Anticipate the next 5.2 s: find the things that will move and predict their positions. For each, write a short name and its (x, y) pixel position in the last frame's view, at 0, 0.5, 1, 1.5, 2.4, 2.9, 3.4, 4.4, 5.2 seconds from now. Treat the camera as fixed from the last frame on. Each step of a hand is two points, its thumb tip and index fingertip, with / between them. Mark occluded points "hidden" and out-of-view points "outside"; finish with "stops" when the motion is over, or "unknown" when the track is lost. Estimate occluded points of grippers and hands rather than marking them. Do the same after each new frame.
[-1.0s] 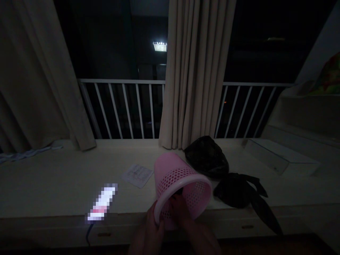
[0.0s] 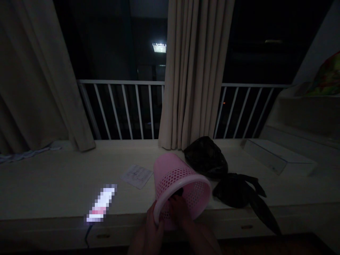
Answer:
right hand: (171, 206)/(167, 199) (169, 206)/(165, 199) (176, 219)/(170, 215) (169, 205)/(165, 199) (163, 206)/(165, 199) (185, 228)/(179, 220) (183, 229)/(177, 220) (186, 229)/(180, 219) (183, 229)/(176, 222)

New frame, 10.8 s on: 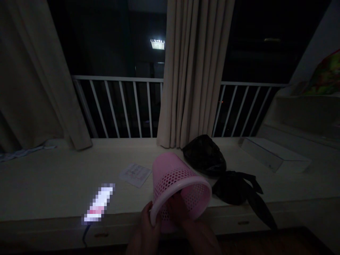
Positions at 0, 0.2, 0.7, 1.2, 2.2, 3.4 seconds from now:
right hand: (184, 230)/(177, 222) (184, 226)/(178, 220) (179, 227)/(175, 221) (177, 220)/(172, 218) (168, 203)/(165, 199) (169, 202)/(165, 199)

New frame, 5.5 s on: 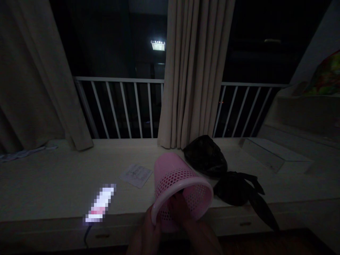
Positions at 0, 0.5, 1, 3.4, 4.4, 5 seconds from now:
right hand: (170, 202)/(167, 199) (185, 229)/(180, 220) (184, 229)/(178, 224) unknown

